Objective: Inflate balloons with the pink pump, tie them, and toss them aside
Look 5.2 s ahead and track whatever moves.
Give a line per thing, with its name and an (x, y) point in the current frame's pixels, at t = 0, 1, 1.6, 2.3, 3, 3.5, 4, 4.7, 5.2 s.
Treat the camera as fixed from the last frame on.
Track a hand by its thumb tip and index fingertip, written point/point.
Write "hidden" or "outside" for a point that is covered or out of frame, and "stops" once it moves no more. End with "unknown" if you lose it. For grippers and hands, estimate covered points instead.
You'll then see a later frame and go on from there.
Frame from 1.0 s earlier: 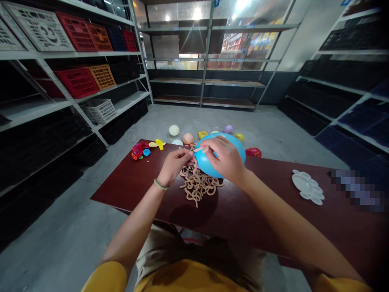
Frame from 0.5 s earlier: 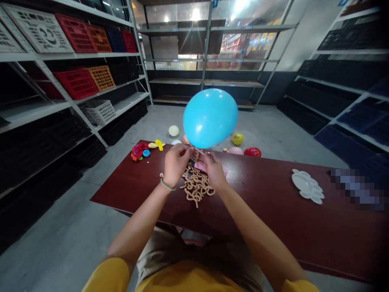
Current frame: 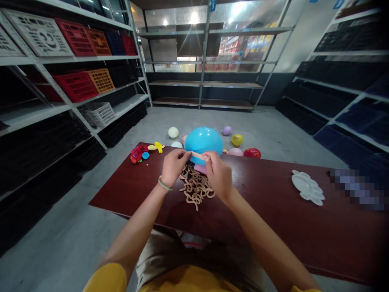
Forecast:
blue balloon: (204, 144) (228, 133) (222, 128) (223, 133) (216, 173) (219, 189) (229, 193) (234, 198) (216, 175)
short tan cord: (198, 156) hidden hidden hidden (207, 152) (209, 159) (213, 164) (196, 162) (193, 161)
left hand: (191, 152)/(191, 157) (194, 146)/(193, 147) (192, 145)/(191, 145) (193, 150)/(194, 146) (199, 159)/(204, 156) (208, 172)/(208, 177) (209, 169)/(205, 180) (208, 170)/(201, 182) (201, 163)/(201, 173)
right hand: (205, 156)/(202, 157) (216, 154)/(214, 151) (205, 166)/(201, 164) (211, 163)/(211, 164) (216, 140)/(210, 142) (210, 147)/(204, 150) unknown

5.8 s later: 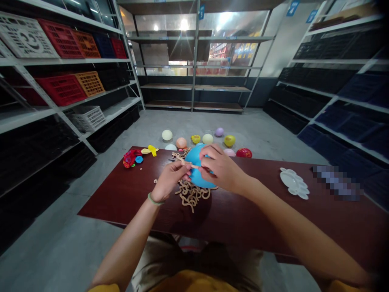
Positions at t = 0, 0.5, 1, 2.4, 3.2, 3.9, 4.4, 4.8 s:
blue balloon: (201, 166) (203, 168) (202, 169) (204, 165) (206, 163) (206, 159) (204, 147) (208, 147)
short tan cord: (190, 165) (192, 166) (191, 167) (194, 167) (195, 167) (196, 162) (199, 170) (206, 171)
left hand: (193, 165)/(192, 170) (197, 170)/(194, 170) (192, 166)/(189, 169) (193, 164)/(191, 168) (193, 164)/(189, 170) (192, 158)/(188, 165) (198, 167)/(197, 171) (207, 173)/(204, 173)
right hand: (200, 168)/(204, 174) (196, 164)/(194, 166) (197, 167)/(196, 168) (203, 164)/(203, 167) (203, 171)/(202, 161) (212, 166)/(211, 161) (227, 157)/(233, 143) (230, 152)/(239, 140)

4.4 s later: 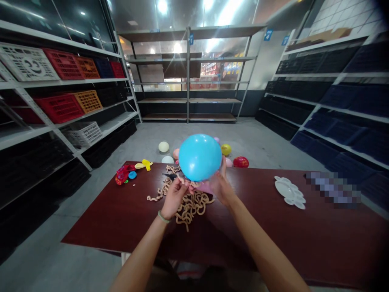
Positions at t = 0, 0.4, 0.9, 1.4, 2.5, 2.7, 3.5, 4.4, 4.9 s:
blue balloon: (200, 157) (203, 158) (212, 150) (207, 157) stops
short tan cord: (191, 184) (198, 185) (215, 174) (218, 140) hidden hidden hidden hidden hidden
yellow balloon: (146, 164) (146, 164) (146, 164) (146, 164) (146, 164) (145, 163) (164, 181) (182, 184) (174, 177)
left hand: (189, 182)/(189, 186) (199, 187)/(197, 187) (211, 158)/(198, 138) (192, 138)/(191, 136) (131, 182)/(134, 182) (131, 181)/(134, 181) (160, 180)/(164, 176) (179, 178)/(178, 182) (168, 172)/(172, 175)
right hand: (217, 171)/(224, 156) (220, 165)/(229, 152) (227, 157)/(243, 143) (228, 145)/(226, 143) (149, 174)/(145, 172) (142, 171)/(144, 167) (167, 173)/(167, 175) (188, 189)/(186, 186) (180, 176)/(180, 179)

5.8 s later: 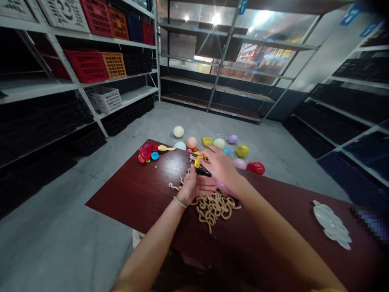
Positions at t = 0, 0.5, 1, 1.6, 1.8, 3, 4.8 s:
yellow balloon: (198, 161) (191, 167) (186, 163) (180, 161) (179, 161) (174, 120) (192, 134)
pink hand pump: (220, 186) (218, 181) (222, 185) (219, 190) (219, 190) (214, 192) (216, 191)
left hand: (191, 165)/(213, 177) (194, 164)/(197, 164) (193, 163)/(191, 160) (186, 160)/(183, 156) (187, 160)/(184, 156) (191, 130)/(193, 136) (201, 146)/(202, 153)
right hand: (202, 158)/(200, 160) (220, 180)/(218, 175) (228, 193)/(228, 181) (225, 199)/(219, 184) (224, 200)/(219, 184) (220, 204)/(221, 183) (222, 202)/(223, 184)

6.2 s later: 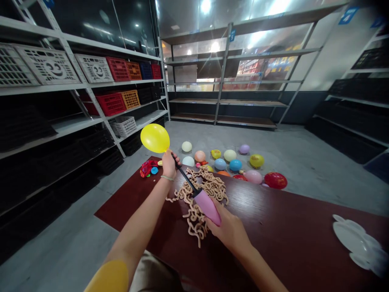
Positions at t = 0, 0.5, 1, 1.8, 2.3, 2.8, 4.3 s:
yellow balloon: (155, 139) (172, 137) (178, 141) (181, 142) (162, 136) (163, 133) (169, 143)
left hand: (173, 149)/(174, 153) (184, 153)/(185, 158) (192, 158)/(193, 165) (194, 162)/(196, 169) (180, 149)/(182, 153) (178, 149)/(179, 154) (186, 158)/(187, 164)

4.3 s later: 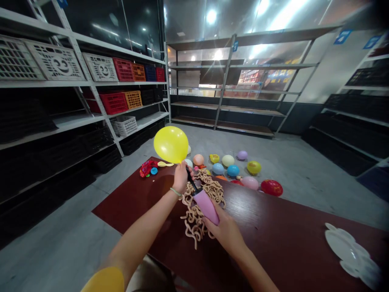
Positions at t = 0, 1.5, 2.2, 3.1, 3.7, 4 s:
yellow balloon: (171, 144) (135, 134) (188, 153) (210, 156) (230, 175) (236, 183)
pink hand pump: (205, 206) (218, 196) (205, 194) stops
left hand: (186, 160)/(187, 166) (158, 154)/(162, 159) (187, 178)/(188, 186) (201, 185)/(196, 196) (206, 194)/(197, 202) (200, 190)/(194, 201)
right hand: (207, 217)/(209, 197) (219, 207)/(223, 189) (215, 203)/(208, 191) (210, 192)/(195, 180) (204, 195)/(200, 185) (205, 196)/(204, 189)

